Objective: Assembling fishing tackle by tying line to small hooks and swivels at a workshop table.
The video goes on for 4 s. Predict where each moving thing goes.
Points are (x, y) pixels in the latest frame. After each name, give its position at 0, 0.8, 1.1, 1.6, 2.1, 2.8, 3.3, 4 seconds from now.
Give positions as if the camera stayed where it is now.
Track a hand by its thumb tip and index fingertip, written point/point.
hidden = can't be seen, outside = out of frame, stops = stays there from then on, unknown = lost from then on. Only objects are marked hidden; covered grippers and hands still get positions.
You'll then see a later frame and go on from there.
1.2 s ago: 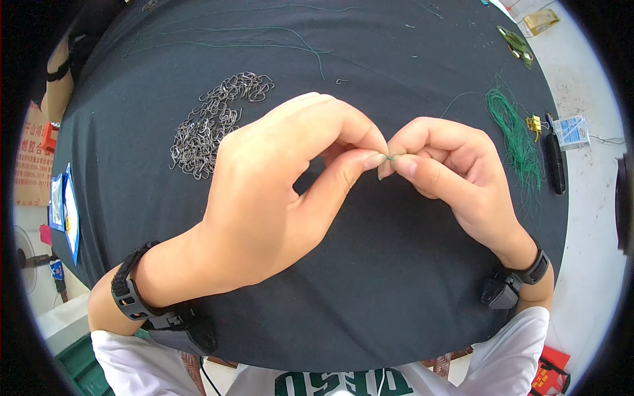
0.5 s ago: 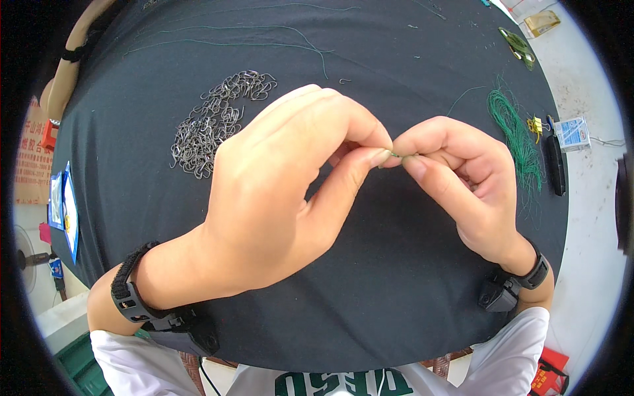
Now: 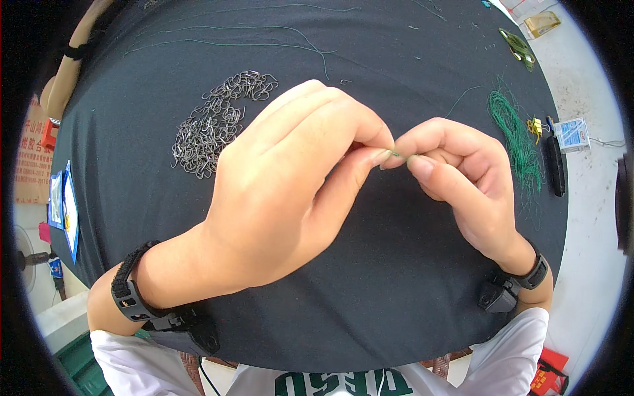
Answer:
green fishing line with small hook: (399, 155) (395, 161) (395, 163) (394, 167) (401, 165) (386, 135) (336, 64) outside
left hand: (361, 147)/(372, 141) (364, 152)/(380, 138) (364, 158)/(375, 148) (365, 164)/(372, 153) (357, 161)/(368, 150) (352, 134)/(355, 126) (248, 41)/(248, 43) (150, 27)/(150, 27)
right hand: (415, 166)/(393, 159) (407, 157)/(395, 158) (406, 159)/(393, 160) (409, 162)/(399, 159) (410, 155)/(398, 147) (414, 142)/(406, 146) (423, 106)/(416, 109) outside

